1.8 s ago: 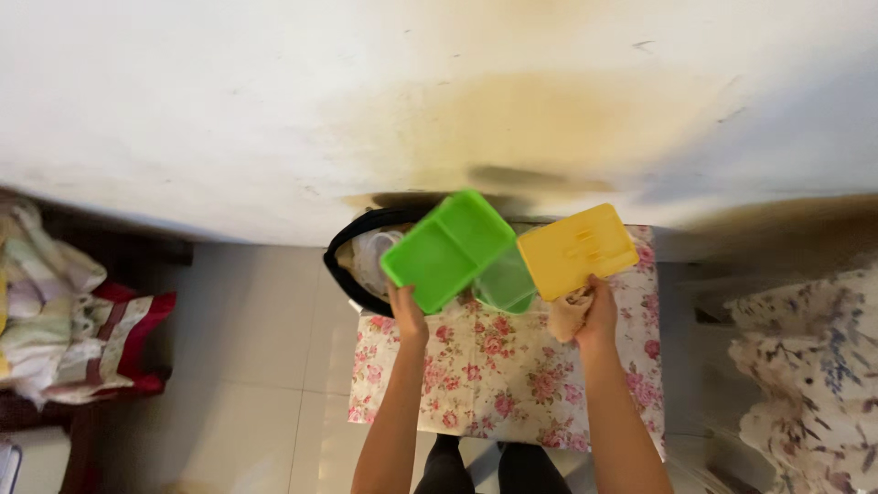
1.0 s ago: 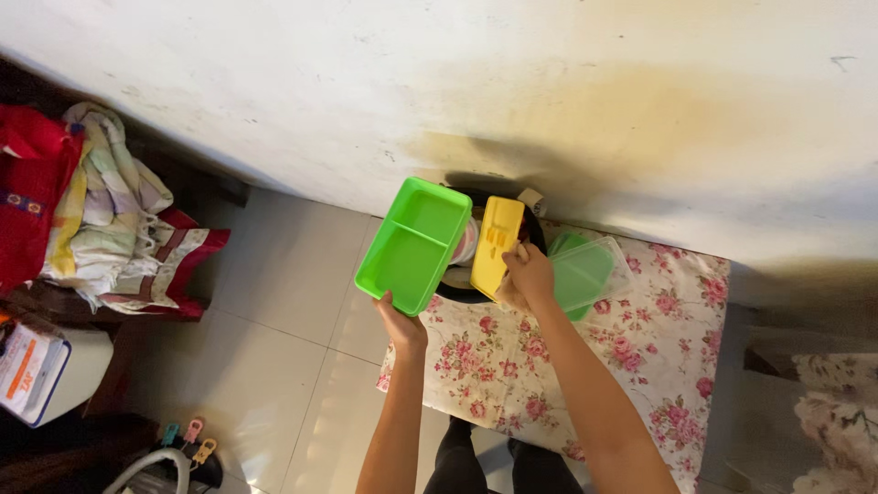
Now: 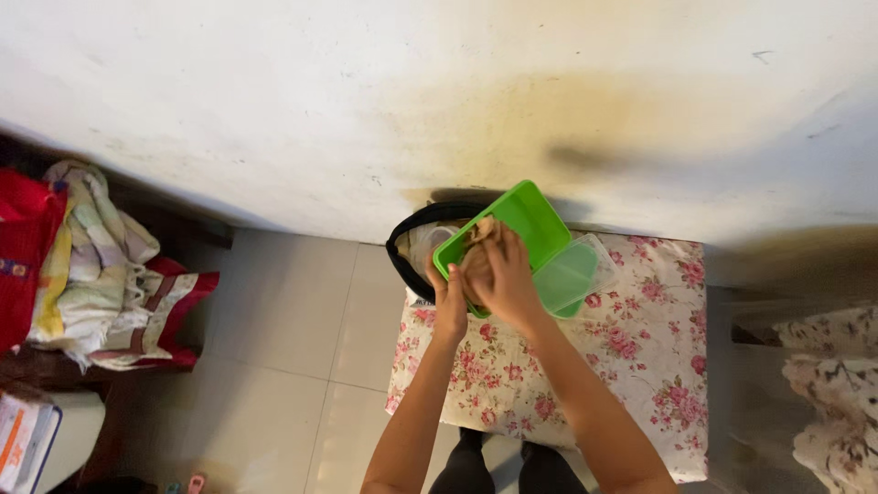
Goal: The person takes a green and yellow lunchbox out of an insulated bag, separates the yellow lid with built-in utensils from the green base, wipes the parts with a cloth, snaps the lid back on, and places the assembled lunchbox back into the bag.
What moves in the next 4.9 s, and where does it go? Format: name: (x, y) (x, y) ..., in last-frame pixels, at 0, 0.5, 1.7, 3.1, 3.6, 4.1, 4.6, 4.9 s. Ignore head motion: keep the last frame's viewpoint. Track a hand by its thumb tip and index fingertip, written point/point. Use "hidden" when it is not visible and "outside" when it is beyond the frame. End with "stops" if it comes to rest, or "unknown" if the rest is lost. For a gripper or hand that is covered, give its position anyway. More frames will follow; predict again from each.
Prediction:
green lunchbox base: (505, 244) (537, 255) (538, 260) (519, 280) (526, 291) (511, 284) (531, 276) (512, 268)
beige cloth: (479, 254) (494, 263) (506, 326) (549, 247) (547, 257) (511, 242) (487, 228) (532, 250)
left hand: (451, 266)/(436, 248) (481, 259)/(479, 236) (492, 267)/(486, 246) (477, 281)/(472, 249) (478, 280)/(485, 244) (488, 269)/(475, 232) (493, 281)/(488, 243) (479, 264)/(472, 234)
right hand: (475, 271)/(483, 234) (489, 282)/(484, 259) (494, 293)/(503, 293) (564, 235)/(575, 208) (558, 238)/(567, 216) (511, 238)/(514, 208) (501, 257)/(493, 233) (554, 241)/(562, 209)

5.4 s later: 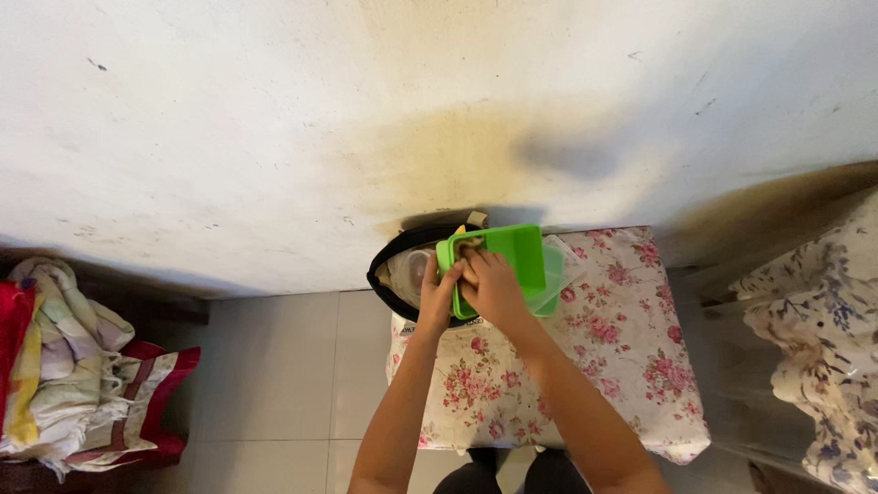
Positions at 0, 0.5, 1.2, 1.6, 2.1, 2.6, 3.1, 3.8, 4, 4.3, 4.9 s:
green lunchbox base: (492, 269) (495, 271) (466, 249) (479, 251) (491, 276) (489, 262) (491, 247) (484, 251) (476, 256) (495, 252) (511, 258)
beige cloth: (469, 262) (472, 262) (503, 271) (490, 283) (512, 269) (486, 251) (465, 254) (469, 244) (498, 222) (455, 258) (480, 251)
left hand: (456, 263)/(449, 246) (460, 268)/(450, 251) (420, 254)/(423, 243) (423, 248)/(431, 242) (443, 263)/(449, 270) (424, 256)/(437, 275) (424, 260)/(439, 268) (415, 258)/(432, 272) (413, 259)/(428, 272) (421, 260)/(437, 262) (438, 252)/(454, 253)
right hand: (461, 284)/(463, 253) (465, 273)/(469, 252) (514, 270)/(508, 252) (488, 305)/(493, 263) (512, 273)/(506, 246) (487, 267)/(485, 226) (466, 260)/(468, 230) (463, 254)/(464, 234) (490, 225)/(493, 204) (458, 275)/(459, 245) (478, 272)/(485, 246)

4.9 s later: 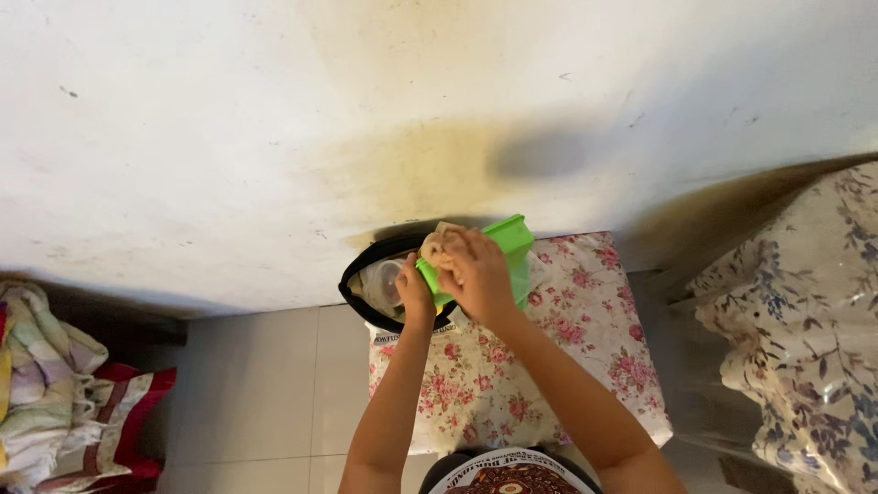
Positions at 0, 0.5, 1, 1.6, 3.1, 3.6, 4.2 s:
green lunchbox base: (479, 259) (478, 263) (499, 271) (479, 255) (465, 258) (469, 259) (469, 249)
beige cloth: (442, 251) (541, 224) (498, 246) (493, 226) (488, 221) (509, 215) (460, 233)
left hand: (408, 256)/(424, 257) (409, 256)/(426, 250) (466, 240)/(475, 237) (416, 245)/(439, 260) (405, 251)/(423, 274) (401, 250)/(425, 263) (398, 257)/(421, 250)
right hand: (442, 271)/(447, 246) (534, 226)/(541, 201) (495, 263)/(492, 230) (488, 233)/(496, 200) (485, 229)/(493, 209) (503, 204)/(516, 193) (443, 240)/(451, 219)

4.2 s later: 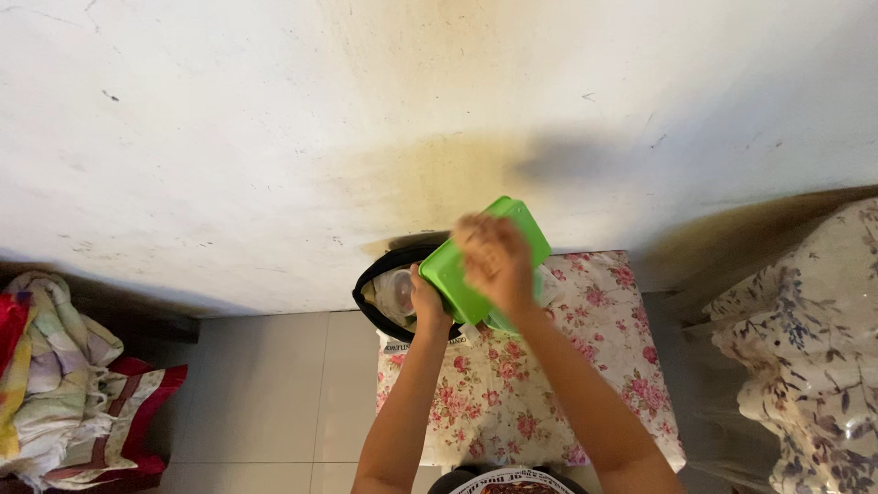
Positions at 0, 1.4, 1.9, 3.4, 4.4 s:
green lunchbox base: (484, 261) (462, 245) (472, 259) (400, 281) (377, 288)
beige cloth: (479, 247) (528, 224) (545, 221) (494, 336) hidden
left hand: (412, 265)/(436, 259) (407, 269)/(421, 258) (419, 269)/(463, 279) (368, 313)/(377, 299) (347, 321)/(355, 310)
right hand: (461, 253)/(470, 233) (537, 211)/(534, 207) (549, 219)/(550, 202) (503, 320)/(517, 318) (469, 294)/(474, 291)

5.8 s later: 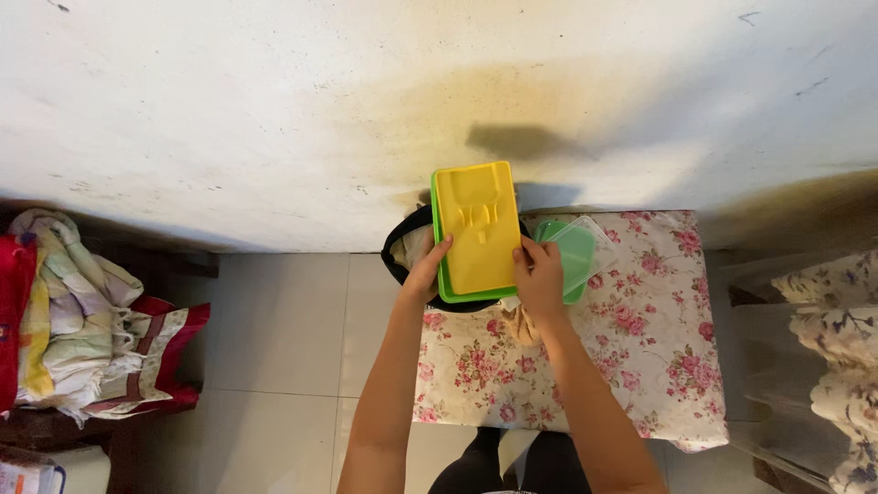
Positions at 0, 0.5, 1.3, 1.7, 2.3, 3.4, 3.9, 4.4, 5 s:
green lunchbox base: (475, 237) (480, 235) (520, 226) (529, 224) (534, 231) (512, 217) (465, 214) (432, 208) (417, 214)
yellow lunchbox lid: (480, 228) (489, 226) (522, 222) (530, 219) (531, 227) (511, 216) (466, 213) (434, 207) (419, 214)
left hand: (449, 239)/(447, 220) (453, 237)/(449, 225) (482, 228)/(491, 215) (489, 226)/(513, 220) (501, 238)/(514, 231) (481, 241)/(473, 225) (439, 242)/(430, 229) (412, 241)/(403, 232) (403, 251)/(393, 242)
right hand: (516, 246)/(520, 233) (528, 251)/(534, 231) (568, 251)/(574, 234) (579, 249)/(583, 235) (576, 233)/(593, 213) (529, 233)/(549, 216) (514, 223)/(507, 221) (482, 269)/(483, 259) (471, 256)/(478, 230)

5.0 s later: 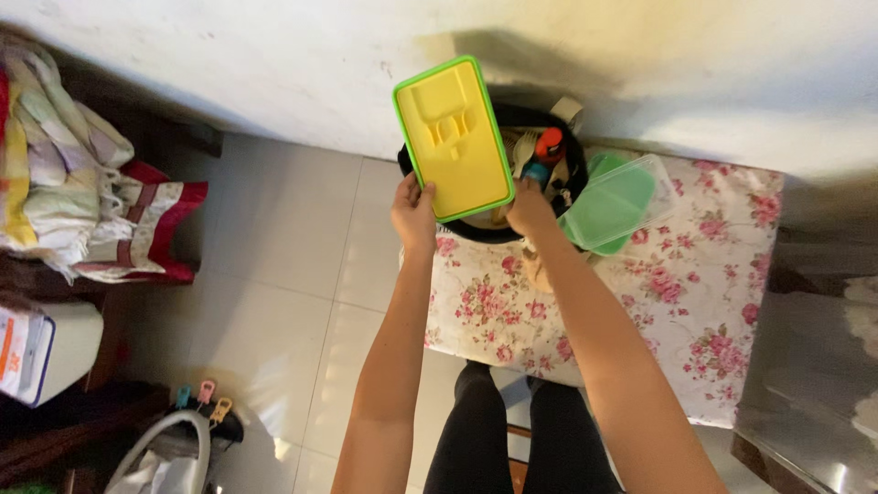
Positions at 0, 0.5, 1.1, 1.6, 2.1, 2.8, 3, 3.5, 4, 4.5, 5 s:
green lunchbox base: (454, 140) (455, 139) (460, 148) (553, 175) (573, 179) (566, 168) (569, 170) (570, 174) (562, 199) (563, 197) (555, 199)
yellow lunchbox lid: (454, 140) (455, 139) (460, 148) (553, 175) (573, 179) (566, 168) (569, 170) (570, 174) (562, 199) (563, 197) (555, 199)
cream plastic spoon: hidden hidden (545, 159) (540, 185) (558, 179) (553, 163) (556, 164) (554, 167) (545, 195) (546, 184) (541, 188)
cream plastic fork: (519, 165) (523, 155) (547, 147) (553, 175) (572, 170) (604, 146) (592, 155) (587, 168) (578, 194) (580, 192) (572, 193)
left hand: (430, 184)/(419, 170) (431, 187)/(421, 174) (433, 189)/(423, 177) (511, 211)/(501, 192) (529, 211)/(516, 189) (526, 203)/(514, 184) (529, 204)/(516, 185) (527, 206)/(512, 185) (544, 179)/(507, 150) (549, 176)/(519, 137) (542, 185)/(511, 137)
right hand: (506, 202)/(520, 172) (498, 185)/(502, 179) (538, 164)/(538, 155) (537, 185)/(551, 176) (549, 182)/(573, 172) (601, 170)/(613, 146) (583, 170)/(598, 152) (589, 157)/(634, 139) (568, 194)/(608, 164) (578, 190)/(600, 160) (575, 177)/(592, 167)

